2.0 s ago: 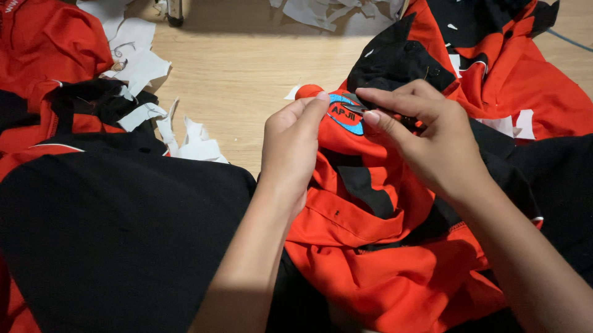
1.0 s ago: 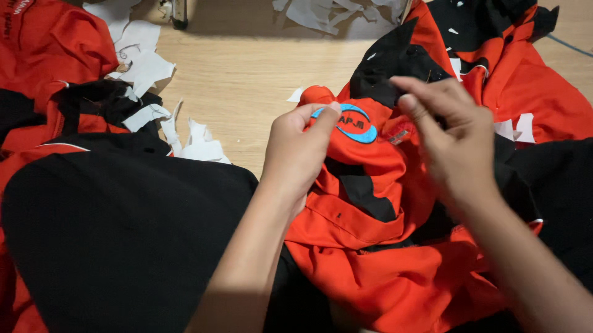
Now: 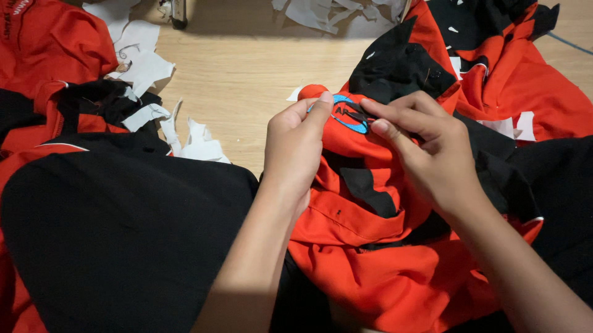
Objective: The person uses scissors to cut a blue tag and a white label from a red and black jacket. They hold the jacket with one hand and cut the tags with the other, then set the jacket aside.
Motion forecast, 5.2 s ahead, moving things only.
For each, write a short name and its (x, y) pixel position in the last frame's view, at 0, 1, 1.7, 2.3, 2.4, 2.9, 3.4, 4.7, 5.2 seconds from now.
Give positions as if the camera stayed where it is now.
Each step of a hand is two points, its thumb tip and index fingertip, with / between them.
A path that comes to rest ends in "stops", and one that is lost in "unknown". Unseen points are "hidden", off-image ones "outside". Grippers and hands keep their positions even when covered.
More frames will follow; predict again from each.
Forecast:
small black thread scissors: (372, 121) (372, 122) (392, 109) (379, 121) (380, 116) (380, 113) (387, 119) (377, 111) (378, 111)
left hand: (329, 94)/(346, 103) (333, 95)/(345, 119) (334, 95)/(325, 130) (343, 99)/(346, 135) (343, 101)/(340, 134) (342, 98)/(360, 116) (335, 103)/(314, 143) (337, 92)/(308, 132) (339, 91)/(336, 131)
right hand: (376, 123)/(367, 99) (372, 123)/(363, 98) (394, 109)/(383, 92) (372, 126)/(355, 112) (367, 120)/(355, 115) (350, 116)/(350, 107) (376, 123)/(366, 128) (378, 112)/(372, 87) (380, 110)/(374, 94)

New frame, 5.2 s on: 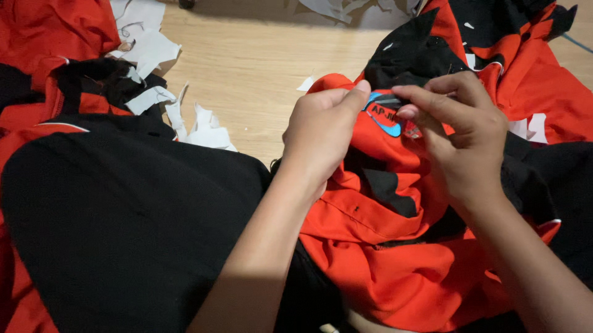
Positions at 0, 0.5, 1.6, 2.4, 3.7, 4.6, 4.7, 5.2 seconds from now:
small black thread scissors: (402, 105) (405, 106) (452, 83) (396, 134) (385, 137) (374, 139) (375, 139) (382, 129)
left hand: (365, 81)/(360, 123) (360, 73)/(324, 116) (360, 78)/(336, 125) (352, 90)/(335, 131) (341, 148)/(336, 124) stops
right hand: (404, 104)/(399, 86) (406, 106)/(400, 82) (434, 78)/(422, 67) (385, 117)/(381, 123) (386, 144)/(385, 120) (375, 144)/(374, 124) (377, 142)/(376, 124) (383, 133)/(382, 114)

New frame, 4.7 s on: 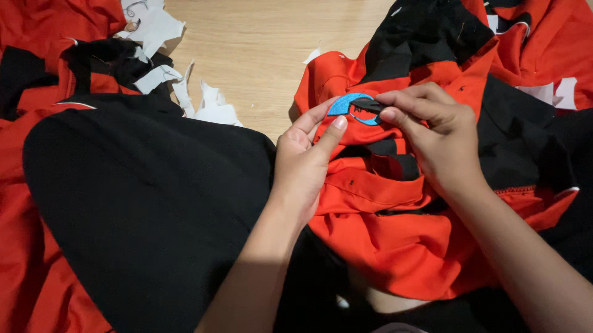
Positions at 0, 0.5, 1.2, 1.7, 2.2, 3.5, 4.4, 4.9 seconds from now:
small black thread scissors: (382, 108) (388, 97) (382, 100) (430, 77) (411, 97) (436, 79) (405, 94) (403, 96)
left hand: (344, 120)/(339, 98) (342, 118)/(339, 97) (344, 119)/(342, 98) (345, 120)/(343, 99) (347, 118)/(346, 100) (389, 121)/(377, 100) (366, 114)/(356, 98) (368, 114)/(360, 97)
right hand: (384, 112)/(382, 92) (389, 102)/(388, 82) (383, 106)/(385, 83) (437, 68)/(429, 67) (387, 96)/(379, 81) (400, 79)/(383, 109) (406, 103)/(391, 78) (397, 107)/(386, 79)

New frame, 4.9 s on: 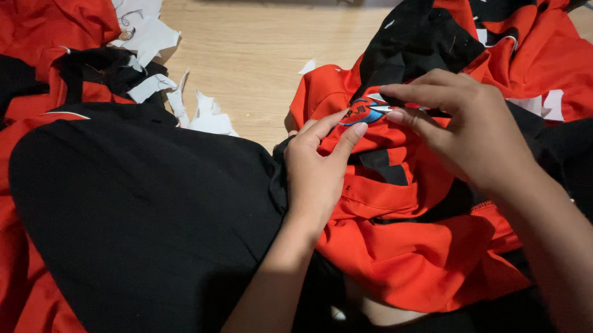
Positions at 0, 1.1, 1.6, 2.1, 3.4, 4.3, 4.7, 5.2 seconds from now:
red and black jacket with blue logo: (404, 183) (404, 182) (405, 182) (406, 182) (413, 179) (411, 174) stops
small black thread scissors: (397, 107) (440, 98) (389, 114) (430, 81) (452, 77) (526, 37) (457, 72) (533, 45)
left hand: (362, 124)/(355, 108) (367, 133)/(367, 115) (363, 123)/(361, 119) (363, 121)/(364, 118) (366, 114)/(363, 65) (367, 86)/(361, 91) (351, 74)/(352, 91) (391, 72)/(388, 84)
right hand: (391, 118)/(380, 90) (426, 88)/(420, 74) (389, 123)/(378, 98) (431, 78)/(422, 67) (392, 92)/(394, 58) (449, 57)/(455, 62) (408, 90)/(409, 95) (476, 34)/(491, 53)

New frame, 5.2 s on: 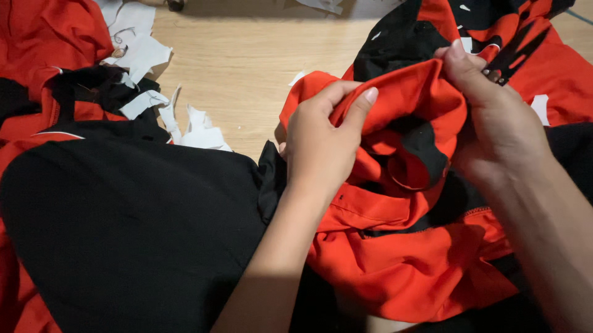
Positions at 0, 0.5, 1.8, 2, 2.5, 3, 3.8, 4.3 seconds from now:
red and black jacket with blue logo: (398, 185) (396, 188) (398, 189) (397, 189) (410, 178) (418, 180) (419, 175) (401, 178)
small black thread scissors: (508, 59) (466, 65) (405, 114) (465, 94) (578, 54) outside (589, 95) (486, 60)
left hand: (372, 88)/(371, 98) (347, 107)/(348, 80) (375, 98)/(370, 117) (362, 96)/(356, 106) (386, 156)/(339, 92) (363, 134)/(335, 109) (353, 118)/(346, 120) (317, 118)/(325, 104)
right hand: (453, 49)/(469, 67) (415, 52)/(437, 110) (399, 103)/(382, 99) (433, 60)/(431, 70) (521, 35)/(514, 71) (547, 84)/(558, 104) (515, 95)/(525, 98) (447, 88)/(466, 85)

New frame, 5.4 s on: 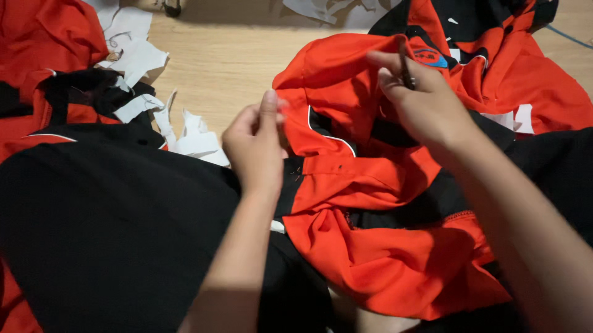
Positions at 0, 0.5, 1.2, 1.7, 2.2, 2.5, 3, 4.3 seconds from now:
small black thread scissors: (407, 69) (433, 72) (501, 82) (439, 158) (454, 120) (468, 50) (399, 95) (438, 67)
left hand: (268, 93)/(284, 106) (257, 96)/(257, 131) (371, 135)/(375, 131) (367, 130)/(341, 90) (306, 126)/(308, 114) (324, 77)/(332, 73) (308, 69)/(317, 86) (315, 81)/(311, 74)
right hand: (384, 72)/(366, 56) (406, 87)/(401, 77) (449, 77)/(458, 67) (413, 82)/(447, 109) (431, 73)/(448, 112) (393, 76)/(438, 63) (362, 138)/(363, 105) (380, 82)/(387, 96)

